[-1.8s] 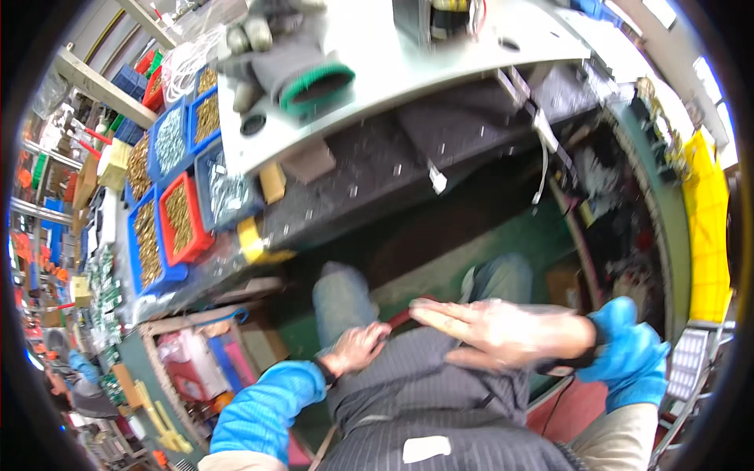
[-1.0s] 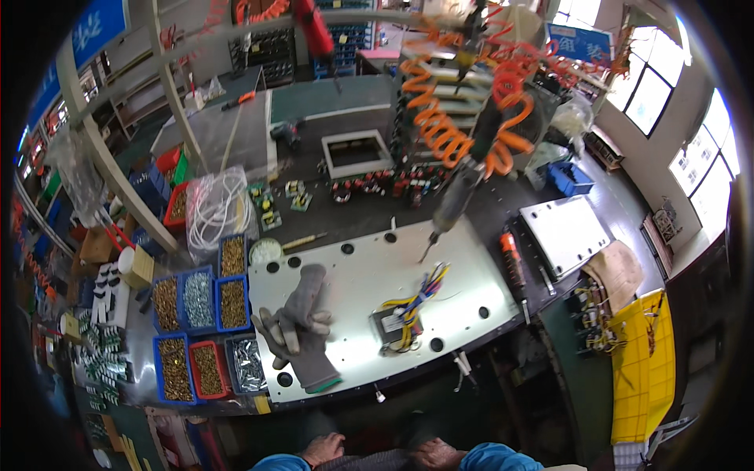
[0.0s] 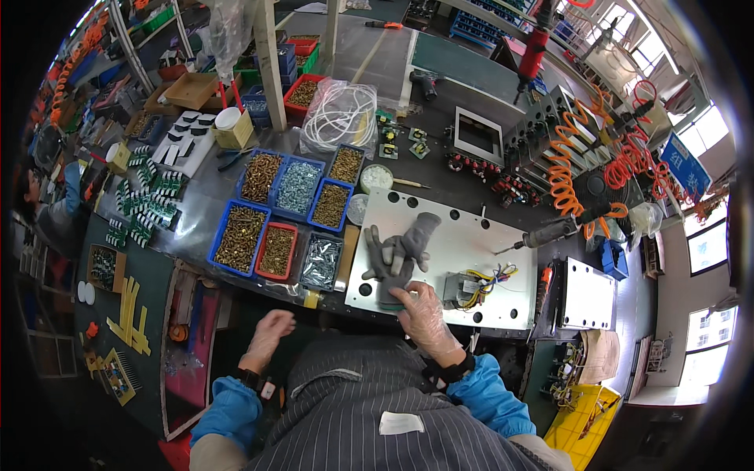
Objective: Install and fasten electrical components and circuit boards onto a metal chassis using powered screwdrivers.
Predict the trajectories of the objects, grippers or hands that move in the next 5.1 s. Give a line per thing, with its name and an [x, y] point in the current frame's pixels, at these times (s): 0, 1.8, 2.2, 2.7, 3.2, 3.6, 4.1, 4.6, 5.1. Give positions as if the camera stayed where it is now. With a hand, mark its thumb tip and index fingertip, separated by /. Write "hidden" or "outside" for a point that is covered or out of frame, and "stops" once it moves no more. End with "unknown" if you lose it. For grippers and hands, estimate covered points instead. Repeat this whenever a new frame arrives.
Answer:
grey work glove with green cuff: [392, 273] [432, 238] [440, 225] [430, 175] [426, 196] [464, 194] [463, 214] hidden hidden
left hand: [287, 318]/[291, 317] [429, 247]/[419, 229] [448, 233]/[446, 225] [430, 220]/[421, 214] [477, 226]/[468, 230] [469, 261]/[471, 266] [462, 266]/[460, 275] [414, 260]/[413, 252] [414, 243]/[406, 234]
right hand: [406, 305]/[400, 286] [453, 246]/[457, 230] [435, 275]/[422, 266] [410, 201]/[398, 171] [421, 191]/[402, 175] [460, 153]/[452, 134] [444, 177]/[430, 166] [448, 212]/[446, 199] [425, 278]/[426, 256]

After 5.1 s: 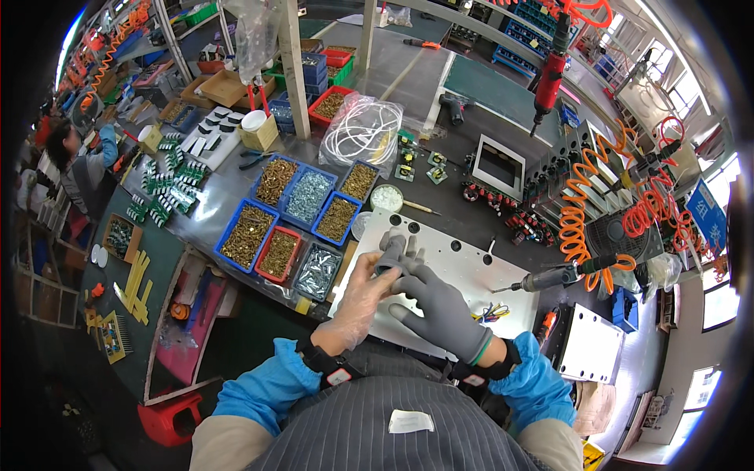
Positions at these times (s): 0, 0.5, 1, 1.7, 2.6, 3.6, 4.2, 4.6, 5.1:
grey pneumatic screwdriver: [550, 278] [550, 278] [550, 278] [550, 278] [550, 278] [550, 273] [597, 295] [607, 320] [591, 303]
grey work glove: [395, 259] [407, 273] [391, 236] [400, 260] [435, 235] hidden hidden hidden hidden
left hand: [395, 269]/[393, 259] [399, 293]/[407, 283] [396, 243]/[410, 233] [429, 273]/[429, 262] [452, 224]/[464, 197] [310, 288]/[316, 282] [250, 246]/[247, 233] [258, 250]/[252, 237] [238, 239]/[244, 237]
right hand: [402, 305]/[406, 285] [412, 276]/[416, 267] [381, 297]/[388, 278] [391, 296]/[392, 288] [417, 315]/[416, 299] [538, 286]/[541, 253] [589, 280]/[591, 265] [615, 325]/[622, 300] [607, 307]/[633, 285]

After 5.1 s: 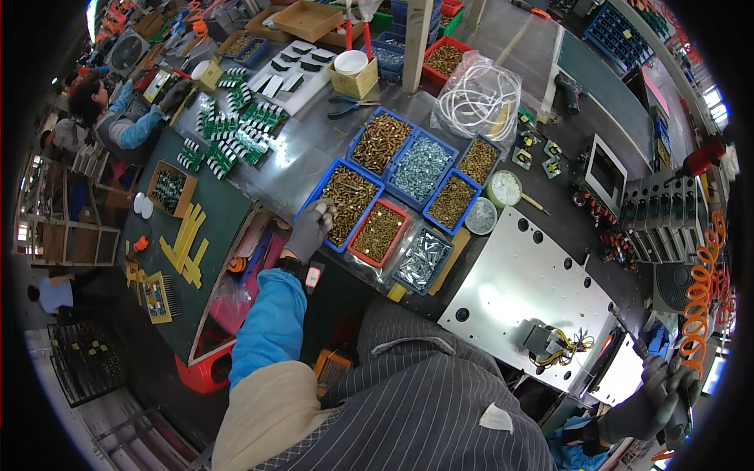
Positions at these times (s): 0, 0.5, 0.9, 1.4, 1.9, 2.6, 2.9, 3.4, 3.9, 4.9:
grey pneumatic screwdriver: [666, 389] [664, 386] [651, 404] [642, 432] [614, 448] [598, 430] [593, 401] [587, 399] [586, 395] [595, 403]
handful of brass screws: [325, 214] [322, 220] [320, 221] [372, 230] [522, 366] [499, 374] [498, 352] [497, 349] [500, 350] [498, 361]
left hand: [324, 205]/[331, 202] [314, 210]/[329, 205] [315, 205]/[325, 201] [365, 225]/[380, 215] [531, 356]/[531, 360] [515, 362]/[509, 376] [511, 340]/[512, 346] [514, 337]/[514, 344] [519, 340]/[519, 344] [510, 347]/[514, 360]
right hand: [671, 395]/[690, 384] [679, 390]/[690, 379] [653, 422]/[672, 396] [642, 438]/[664, 413] [612, 449]/[638, 430] [596, 412]/[615, 402] [587, 384]/[603, 376] [576, 378]/[594, 371] [579, 375]/[595, 369] [597, 392]/[613, 377]

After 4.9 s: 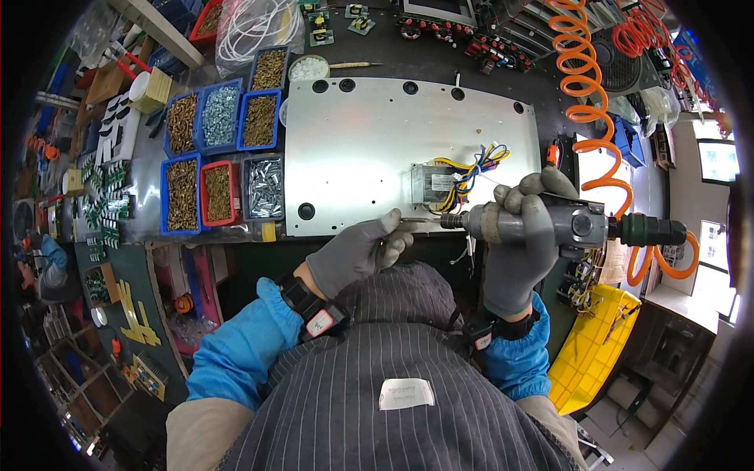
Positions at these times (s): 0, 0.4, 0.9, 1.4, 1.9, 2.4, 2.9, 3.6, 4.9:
grey pneumatic screwdriver: [548, 224] [517, 230] [497, 242] [514, 231] [503, 227] [568, 208] [587, 137] [554, 162] [545, 163]
handful of brass screws: [386, 238] hidden hidden hidden hidden [381, 190] [401, 161] hidden hidden
left hand: [389, 214]/[408, 226] [367, 207]/[383, 206] [367, 185]/[382, 194] [372, 175]/[384, 182] [369, 169]/[381, 179] [381, 164]/[401, 185] [394, 147]/[409, 161] [378, 144]/[390, 151] [388, 149]/[399, 158]
right hand: [532, 205]/[548, 171] [469, 208]/[493, 181] [447, 218]/[467, 194] [463, 207]/[492, 182] [456, 203]/[484, 181] [552, 196]/[589, 138] [574, 118]/[581, 95] [502, 148]/[514, 125] [496, 154]/[505, 136]

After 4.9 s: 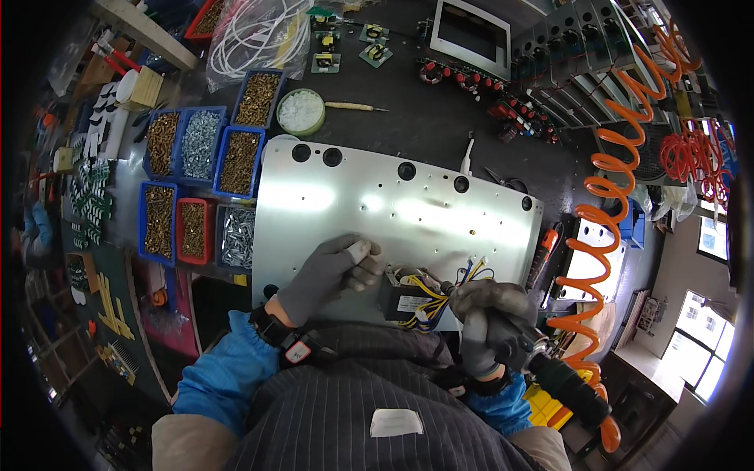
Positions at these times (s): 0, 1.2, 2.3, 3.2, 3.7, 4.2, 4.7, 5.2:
grey pneumatic screwdriver: [516, 341] [501, 321] [466, 338] [523, 367] [536, 376] [552, 347] [548, 339] [466, 391]
left hand: [365, 245]/[376, 251] [329, 237]/[337, 229] [298, 199]/[308, 190] [501, 461]/[528, 385] [489, 465]/[501, 403] [516, 426]/[512, 367] [515, 417]/[522, 348] [290, 220]/[306, 220]
right hand: [471, 311]/[489, 296] [458, 294]/[492, 255] [418, 299]/[442, 279] [405, 296]/[423, 270] [467, 305]/[504, 279] [435, 287]/[454, 263] [432, 293]/[451, 270] [417, 365]/[445, 349]

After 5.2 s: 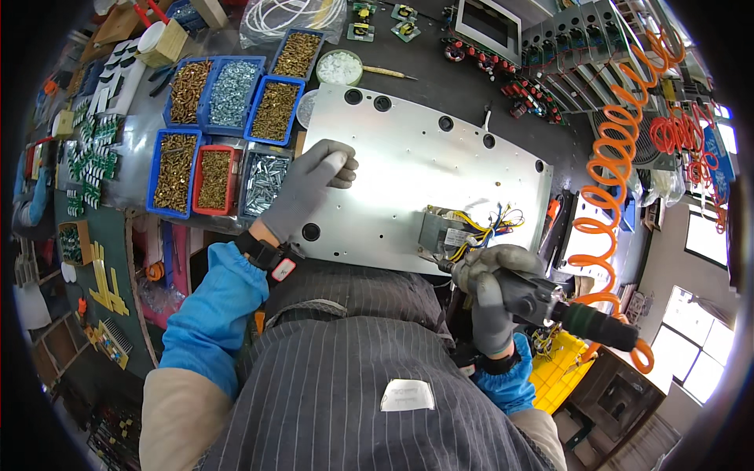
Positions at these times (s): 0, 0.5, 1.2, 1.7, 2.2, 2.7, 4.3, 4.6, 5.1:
grey pneumatic screwdriver: [530, 298] [511, 316] [495, 299] [499, 291] [505, 271] [554, 304] [528, 242] [547, 271] [616, 218]
left hand: [340, 156]/[353, 159] [340, 156]/[355, 160] [345, 183]/[354, 180] [334, 192]/[338, 185] [332, 187]/[337, 181] [330, 188]/[334, 180] [342, 187]/[339, 180] [332, 191]/[334, 176] [326, 194]/[331, 190]
right hand: [481, 280]/[508, 258] [472, 286]/[497, 273] [438, 289]/[445, 274] [450, 280]/[457, 268] [460, 265]/[475, 238] [523, 286]/[550, 266] [496, 235]/[507, 213] [514, 261]/[528, 239] [596, 218]/[602, 211]

